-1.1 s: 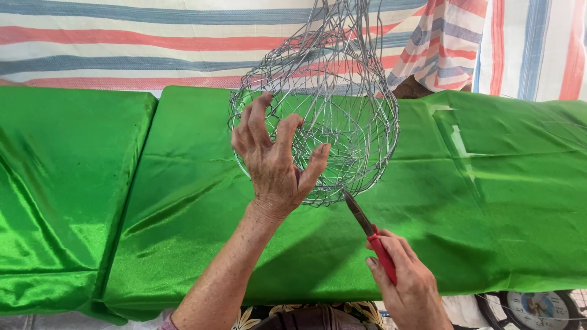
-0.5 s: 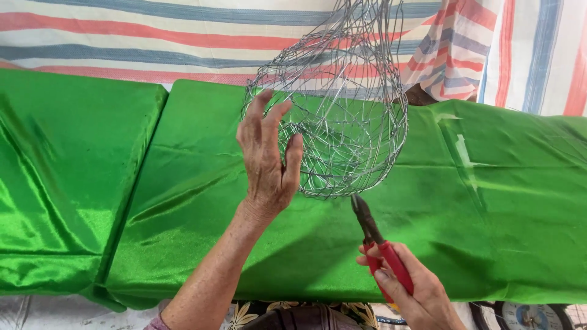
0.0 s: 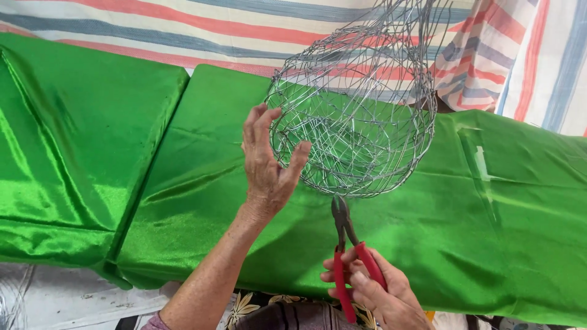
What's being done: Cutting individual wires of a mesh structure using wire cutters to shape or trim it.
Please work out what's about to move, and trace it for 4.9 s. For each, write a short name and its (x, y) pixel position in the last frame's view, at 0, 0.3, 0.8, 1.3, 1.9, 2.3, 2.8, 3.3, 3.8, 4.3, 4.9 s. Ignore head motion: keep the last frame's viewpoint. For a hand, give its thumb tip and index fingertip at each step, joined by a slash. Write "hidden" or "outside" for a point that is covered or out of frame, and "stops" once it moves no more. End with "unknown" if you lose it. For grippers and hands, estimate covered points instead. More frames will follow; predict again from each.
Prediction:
silver wire mesh basket: (356, 107) (355, 109) (355, 109) (355, 110) (354, 108) (356, 106) (352, 101) (374, 96) (359, 112) (369, 114) (369, 114)
red-handled wire cutters: (349, 249) (342, 241) (340, 231) (348, 228) (345, 232) (401, 230) (435, 155) (469, 123) (439, 113) (448, 239) (395, 260)
left hand: (305, 141)/(279, 112) (312, 149)/(282, 113) (310, 152)/(282, 116) (307, 151)/(281, 115) (310, 150)/(283, 115) (270, 127)/(254, 107) (261, 74)/(277, 87) (269, 95)/(277, 95) (278, 141)/(274, 139) (308, 176)/(278, 145) (326, 187)/(285, 148)
right hand: (356, 272)/(339, 259) (349, 258)/(333, 246) (349, 244)/(332, 237) (361, 236)/(350, 239) (362, 241)/(340, 235) (402, 246)/(392, 244) (432, 159)/(430, 154) (458, 130)/(459, 120) (431, 115)/(433, 110) (448, 252)/(434, 243) (397, 282)/(382, 265)

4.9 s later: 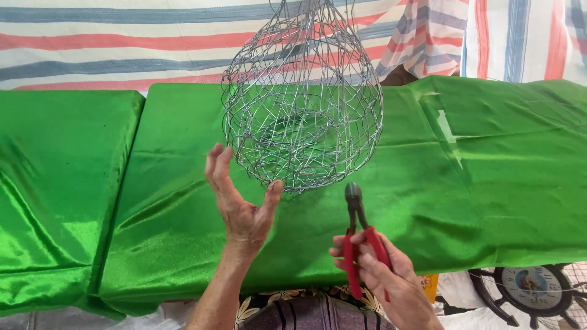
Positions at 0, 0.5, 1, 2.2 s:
red-handled wire cutters: (360, 236) (336, 247) (328, 240) (332, 237)
left hand: (277, 179)/(230, 150) (332, 112)/(289, 39) (333, 101)/(299, 39) (342, 111)/(296, 45)
right hand: (366, 256)/(350, 243) (346, 263)/(329, 253) (338, 255)/(322, 248) (335, 251)/(331, 251)

